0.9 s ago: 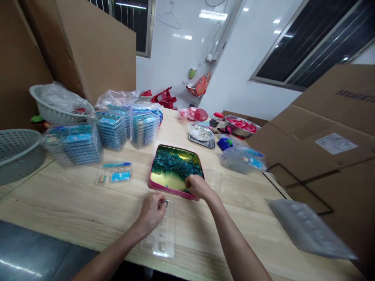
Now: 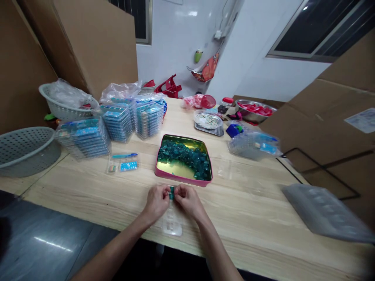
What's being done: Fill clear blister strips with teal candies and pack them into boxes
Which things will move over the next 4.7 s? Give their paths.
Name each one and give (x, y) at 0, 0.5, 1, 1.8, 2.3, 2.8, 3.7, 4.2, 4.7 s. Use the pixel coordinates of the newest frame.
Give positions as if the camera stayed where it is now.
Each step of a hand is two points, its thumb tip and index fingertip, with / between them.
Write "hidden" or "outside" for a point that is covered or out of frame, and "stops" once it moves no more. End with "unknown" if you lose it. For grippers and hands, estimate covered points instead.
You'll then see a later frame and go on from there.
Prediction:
teal square candy: hidden hidden (192, 174) (178, 207) (171, 207) (173, 209) (171, 206) stops
teal square candy: hidden hidden hidden hidden hidden hidden hidden (193, 174) (179, 201)
left hand: (166, 196)/(172, 194) (166, 197)/(174, 198) (170, 192)/(174, 194) (180, 206)/(176, 201) (167, 202)/(170, 201) (168, 205)/(173, 206) (171, 204)/(175, 210) (167, 197)/(169, 201) (177, 204)/(178, 207)
right hand: (175, 196)/(176, 196) (195, 178)/(188, 178) (192, 175)/(192, 176) (180, 206)/(181, 203) (173, 204)/(176, 203) (180, 209)/(177, 210) (198, 173)/(194, 172) (195, 175)/(195, 176) (180, 202)/(185, 204)

